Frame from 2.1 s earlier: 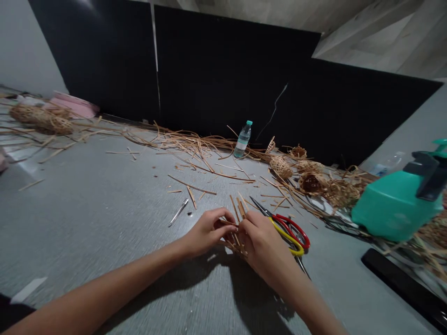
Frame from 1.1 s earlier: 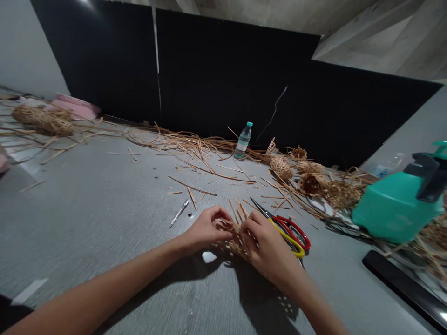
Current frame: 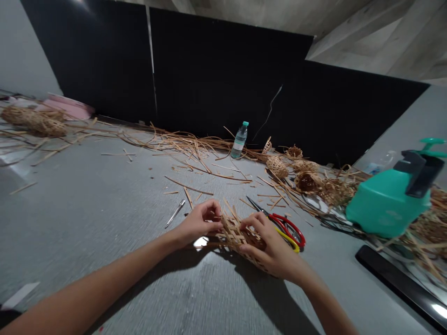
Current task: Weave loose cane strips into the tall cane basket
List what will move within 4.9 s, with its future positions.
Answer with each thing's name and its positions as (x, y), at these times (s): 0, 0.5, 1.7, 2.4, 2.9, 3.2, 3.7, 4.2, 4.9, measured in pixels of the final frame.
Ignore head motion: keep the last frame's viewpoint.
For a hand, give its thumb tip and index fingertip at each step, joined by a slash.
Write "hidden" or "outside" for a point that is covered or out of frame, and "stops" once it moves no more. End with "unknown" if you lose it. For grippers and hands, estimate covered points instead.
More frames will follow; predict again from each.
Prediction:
tall woven cane basket with loose strip ends: (246, 243) (243, 240) (232, 248) (224, 257) (227, 257) (230, 254) (231, 258) (231, 262) (229, 262)
left hand: (228, 229)/(219, 218) (229, 233)/(220, 219) (246, 236)/(244, 229) (244, 234)/(241, 227) (245, 235)/(239, 221) (247, 246)/(238, 217) (242, 229)/(242, 223) (239, 226)/(236, 222) (238, 228)/(233, 219)
right hand: (244, 246)/(240, 234) (244, 245)/(239, 233) (242, 239)/(246, 227) (253, 224)/(252, 224) (251, 221)/(250, 223) (255, 216)/(254, 221) (253, 225)/(249, 224) (248, 228)/(253, 233) (255, 225)/(251, 225)

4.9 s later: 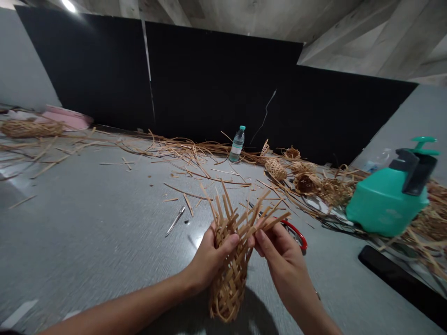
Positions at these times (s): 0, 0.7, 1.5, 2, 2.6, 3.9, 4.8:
tall woven cane basket with loose strip ends: (230, 270) (228, 267) (227, 265) (227, 266) (228, 268) (222, 268) (224, 263)
left hand: (239, 234)/(233, 225) (241, 234)/(234, 223) (244, 242)/(235, 225) (240, 245)/(234, 223) (243, 240)/(237, 225) (236, 229)/(233, 229) (234, 224)/(231, 222)
right hand: (255, 231)/(251, 232) (259, 235)/(254, 232) (255, 231)/(254, 228) (258, 233)/(258, 221) (248, 231)/(248, 226) (246, 240)/(242, 235) (234, 234)/(237, 241)

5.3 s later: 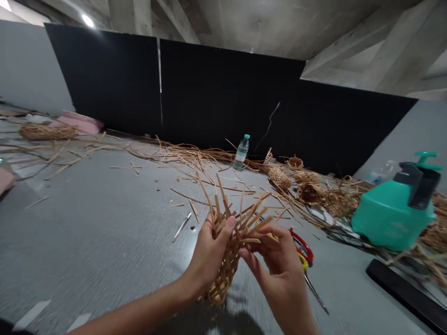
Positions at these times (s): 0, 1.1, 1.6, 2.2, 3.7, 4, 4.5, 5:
tall woven cane basket with loose strip ends: (228, 264) (227, 265) (227, 267) (227, 266) (231, 269) (230, 278) (233, 267) (232, 268)
left hand: (234, 217)/(232, 221) (229, 217)/(228, 225) (232, 219)/(228, 228) (229, 218)/(229, 223) (256, 280)/(245, 232) (251, 279)/(242, 232) (252, 270)/(239, 232) (250, 272)/(241, 237)
right hand: (245, 249)/(261, 237) (239, 249)/(241, 248) (236, 257)/(246, 247) (238, 244)/(240, 250) (264, 246)/(264, 231) (251, 256)/(242, 257) (257, 242)/(256, 239) (250, 239)/(253, 241)

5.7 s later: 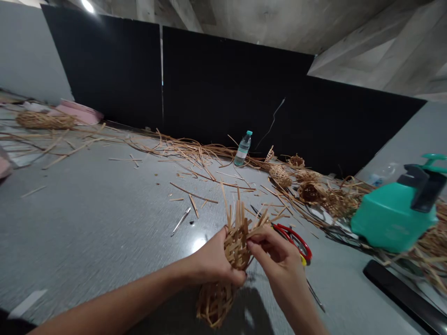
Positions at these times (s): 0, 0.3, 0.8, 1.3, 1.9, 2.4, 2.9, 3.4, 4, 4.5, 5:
tall woven cane basket with loose strip ends: (227, 270) (229, 256) (232, 258) (231, 264) (233, 268) (235, 263) (236, 261) (235, 260) (233, 259) (234, 266) (234, 274)
left hand: (246, 281)/(245, 245) (250, 257)/(241, 228) (256, 260)/(243, 231) (250, 244)/(241, 233) (250, 246)/(244, 228) (248, 241)/(244, 229) (248, 239)/(243, 215) (246, 244)/(234, 209) (240, 235)/(234, 222) (241, 234)/(245, 236) (241, 230)/(247, 221)
right hand: (249, 241)/(249, 249) (273, 238)/(296, 214) (244, 241)/(238, 224) (244, 243)/(245, 234) (251, 243)/(251, 238) (253, 242)/(252, 236) (252, 239)/(263, 228) (258, 238)/(267, 233) (258, 240)/(254, 240) (257, 240)/(261, 226) (258, 242)/(264, 223)

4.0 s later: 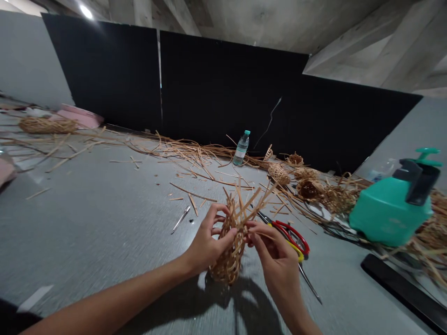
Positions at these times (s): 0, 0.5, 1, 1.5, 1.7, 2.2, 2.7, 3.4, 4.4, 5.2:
tall woven cane basket with loose strip ends: (230, 253) (231, 259) (231, 266) (236, 272) (236, 273) (241, 275) (236, 270) (235, 275) (235, 273) (234, 279)
left hand: (237, 230)/(231, 218) (238, 229)/(241, 231) (237, 225)/(243, 216) (240, 233)/(240, 233) (242, 237)/(240, 238) (242, 241)/(244, 244) (239, 232)/(243, 235) (236, 229)/(239, 234) (239, 230)/(240, 236) (242, 238)/(242, 244)
right hand: (254, 234)/(250, 235) (253, 235)/(257, 221) (253, 235)/(259, 218) (252, 236)/(250, 227) (252, 234)/(248, 233) (252, 232)/(250, 228) (242, 237)/(244, 234) (252, 235)/(247, 234) (252, 230)/(250, 237) (245, 238)/(247, 239)

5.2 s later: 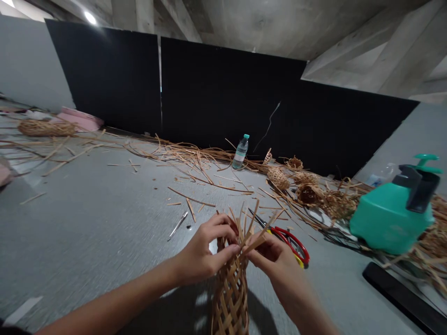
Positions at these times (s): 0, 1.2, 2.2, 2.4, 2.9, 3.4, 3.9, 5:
tall woven cane basket with loose strip ends: (231, 292) (232, 294) (220, 281) (219, 282) (230, 282) (231, 265) (232, 268) (226, 267)
left hand: (240, 248)/(240, 254) (238, 245)/(236, 255) (237, 242)/(238, 249) (234, 236)/(235, 248) (234, 231)/(236, 239) (248, 267)/(228, 213) (254, 269)/(245, 246) (248, 260)/(238, 231)
right hand: (242, 248)/(245, 249) (246, 241)/(248, 243) (240, 254)/(241, 258) (243, 251)/(243, 253) (246, 252)/(245, 242) (260, 239)/(265, 228) (258, 236)/(258, 238) (255, 242)/(256, 245)

